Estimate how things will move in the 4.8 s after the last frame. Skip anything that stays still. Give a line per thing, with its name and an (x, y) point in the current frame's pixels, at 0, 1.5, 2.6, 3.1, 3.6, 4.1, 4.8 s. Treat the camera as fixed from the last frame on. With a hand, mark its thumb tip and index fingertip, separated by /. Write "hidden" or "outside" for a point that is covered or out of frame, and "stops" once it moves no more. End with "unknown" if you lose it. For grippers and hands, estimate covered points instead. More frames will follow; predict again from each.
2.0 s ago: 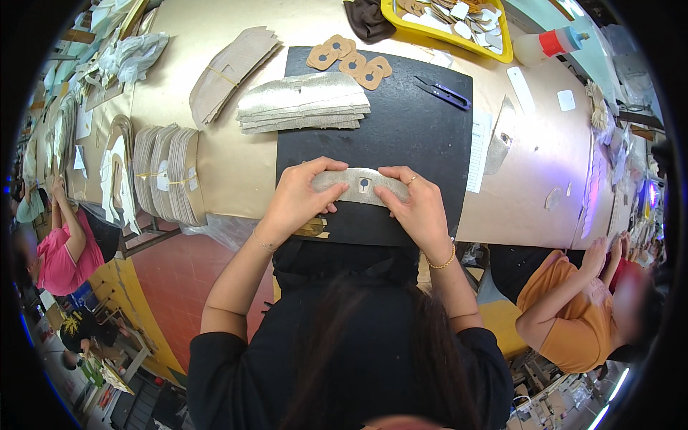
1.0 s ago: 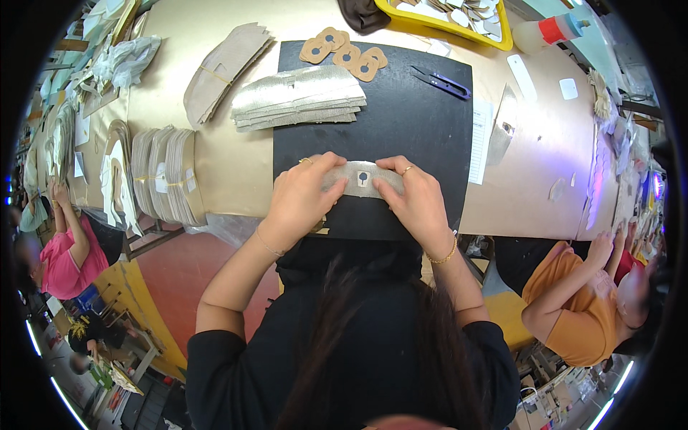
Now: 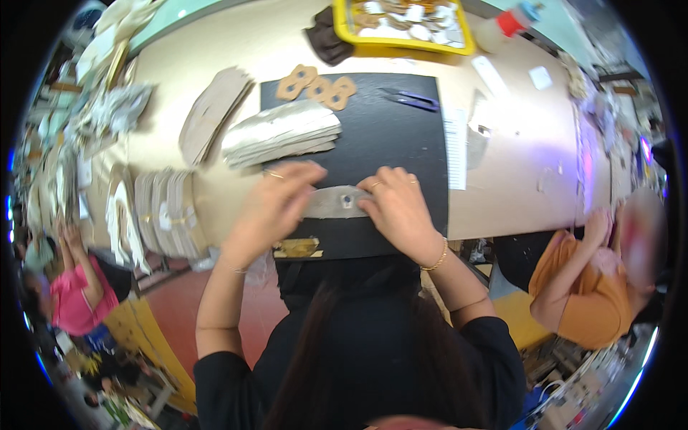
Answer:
curved metallic leather strip: (345, 201) (474, 130) stops
curved metallic leather strip: (279, 124) (345, 217) (347, 208) (343, 195) stops
tan patch with hole: (319, 90) (351, 112) (335, 193) stops
left hand: (307, 194)/(317, 175) (326, 238)/(325, 229) (338, 206)/(336, 187) (331, 196)/(329, 182) stops
right hand: (364, 201)/(364, 189) (348, 115)/(342, 101) (368, 210)/(367, 194) (363, 199)/(367, 183) stops

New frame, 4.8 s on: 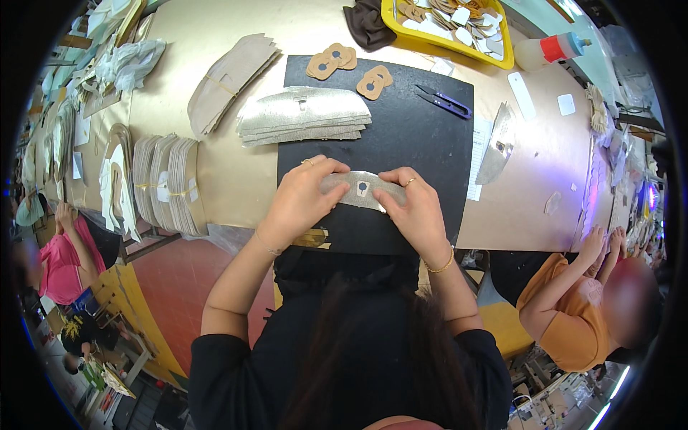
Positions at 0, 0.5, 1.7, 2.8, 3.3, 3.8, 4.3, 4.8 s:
curved metallic leather strip: (362, 189) (360, 188) (498, 143) stops
curved metallic leather strip: (303, 105) (303, 105) (305, 102) (385, 257) (391, 197) (391, 187) (365, 246) (362, 197)
tan patch with hole: (370, 87) (370, 87) (370, 87) (366, 174) (394, 124) (416, 141) (363, 194) (364, 193)
tan patch with hole: (382, 75) (382, 75) (382, 75) (364, 170) (390, 121) stops
left hand: (347, 187)/(344, 168) (339, 212)/(362, 200) (290, 117)/(286, 104) (367, 260)/(379, 254) (369, 182)/(373, 173) (369, 186)/(374, 172) (347, 245)/(349, 238) (352, 197)/(350, 183)
right hand: (378, 191)/(385, 176) (382, 199)/(368, 179) (451, 129)/(459, 102) (374, 169)/(373, 155) (404, 121)/(405, 116) (419, 135)/(421, 127) (367, 182)/(368, 167) (391, 201)/(385, 188)

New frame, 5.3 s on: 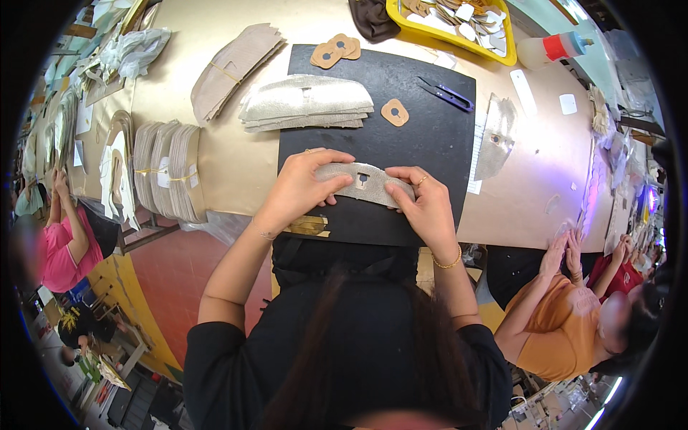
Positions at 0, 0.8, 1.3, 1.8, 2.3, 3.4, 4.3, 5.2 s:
curved metallic leather strip: (362, 181) (361, 182) (361, 183) (361, 183) (362, 182) (360, 179) (496, 136) (496, 136)
tan patch with hole: (394, 112) (394, 112) (394, 112) (394, 112) (394, 112) (394, 112) (394, 112) (369, 170)
left hand: (352, 180)/(351, 163) (352, 180)/(351, 164) (352, 181)/(350, 164) (353, 181)/(350, 164) (352, 181)/(351, 164) (336, 203)/(353, 189) (296, 108)/(283, 79) (297, 107)/(288, 99)
right hand: (389, 184)/(389, 172) (390, 185)/(389, 174) (387, 184)/(386, 172) (387, 185)/(385, 172) (388, 183)/(387, 171) (379, 185)/(374, 159) (425, 130)/(428, 106) (378, 165)/(379, 156)

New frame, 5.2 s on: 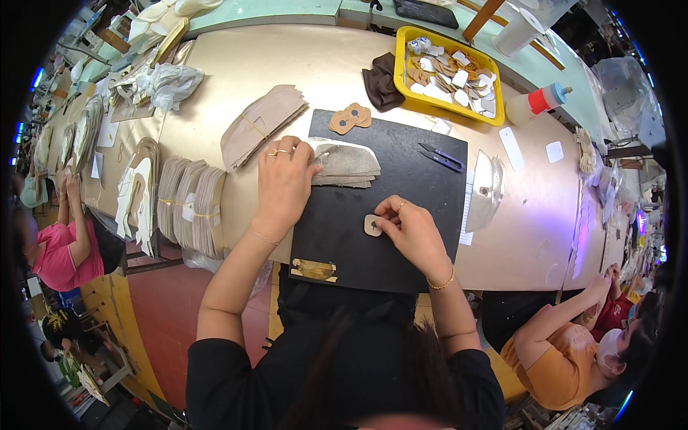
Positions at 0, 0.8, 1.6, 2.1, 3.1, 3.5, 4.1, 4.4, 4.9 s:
curved metallic leather strip: (320, 156) (307, 251) (329, 274) (373, 240) (370, 234) stops
tan patch with hole: (374, 225) (391, 227) (372, 234) stops
left hand: (315, 165)/(308, 157) (290, 247)/(287, 237) (314, 274)/(307, 262) (356, 239)/(358, 219) (359, 231)/(355, 215) (359, 231)/(353, 217) (359, 231)/(353, 215) (359, 229)/(355, 211) (345, 250)/(367, 243)
right hand: (381, 220)/(383, 212) (396, 221)/(396, 214) (368, 272)/(372, 229) (384, 246)/(391, 229) (382, 238)/(389, 226) (382, 238)/(390, 226) unknown

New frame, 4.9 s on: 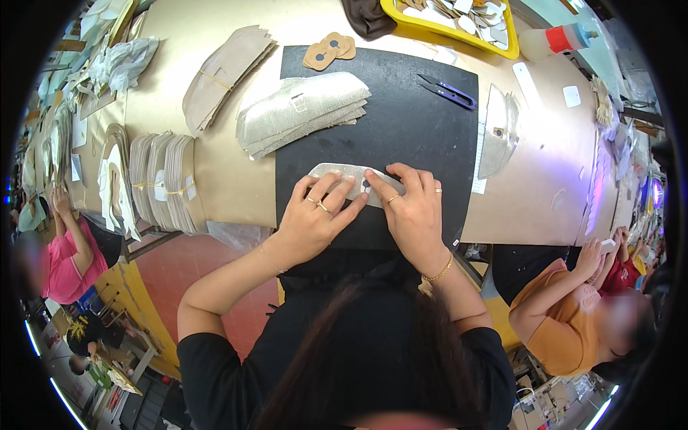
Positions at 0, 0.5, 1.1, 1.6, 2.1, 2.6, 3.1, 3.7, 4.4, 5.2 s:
curved metallic leather strip: (363, 185) (367, 182) (501, 133) stops
curved metallic leather strip: (299, 103) (299, 103) (306, 93) (356, 232) (376, 252) (385, 268) (378, 204) (370, 176) stops
tan patch with hole: (348, 47) (348, 47) (348, 47) (344, 51) (340, 56) (369, 174) stops
left hand: (339, 204)/(364, 195) (300, 149)/(309, 127) (285, 120)/(281, 110) (341, 221)/(346, 211) (366, 248)/(372, 239) (372, 262)/(380, 256) (363, 205)/(362, 184) (354, 177)/(351, 158) stops
right hand: (384, 192)/(372, 172) (381, 185)/(382, 162) (506, 136)/(534, 125) (331, 60)/(313, 48) (345, 60)/(340, 46) (377, 171)/(375, 151) (391, 205)/(390, 189) (385, 179)/(390, 161) (383, 176)/(388, 159) (382, 173)/(386, 158)

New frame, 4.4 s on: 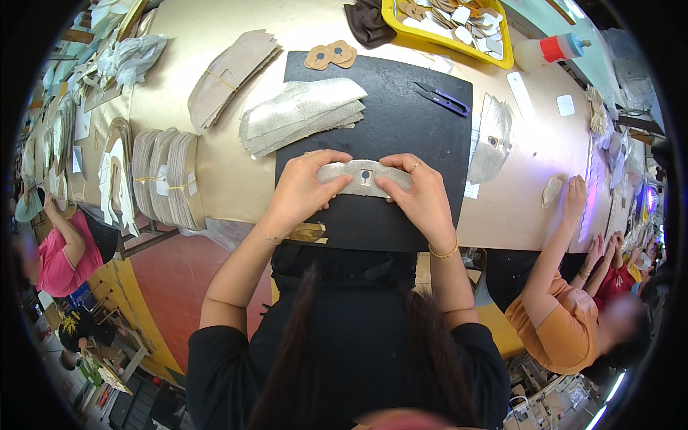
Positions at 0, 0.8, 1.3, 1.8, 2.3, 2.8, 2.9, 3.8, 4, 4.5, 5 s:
curved metallic leather strip: (365, 177) (364, 177) (364, 177) (364, 177) (361, 174) (377, 166) (429, 161) (493, 140) stops
curved metallic leather strip: (300, 104) (300, 104) (300, 104) (300, 104) (300, 104) (300, 104) (300, 104) (330, 187) (356, 238) (373, 271) (364, 212)
tan patch with hole: (348, 56) (348, 56) (348, 56) (348, 56) (348, 56) (348, 56) (348, 56) (326, 59) (321, 60) (363, 181) (362, 183)
left hand: (351, 178)/(348, 161) (349, 179)/(347, 160) (349, 177)/(347, 160) (342, 181)/(343, 161) (346, 202)/(359, 186) (294, 121)/(288, 100) (289, 113)/(276, 92) (313, 199)/(313, 191) (334, 237)/(332, 230) (359, 274)/(361, 267) (354, 214)/(357, 203)
right hand: (379, 179)/(385, 163) (378, 176)/(382, 162) (377, 178)/(381, 162) (379, 178)/(381, 161) (377, 182)/(368, 166) (396, 175)/(401, 169) (441, 166)/(447, 159) (329, 61)/(332, 47) (329, 63)/(333, 51) (362, 176)/(363, 164) (378, 224)/(379, 206)

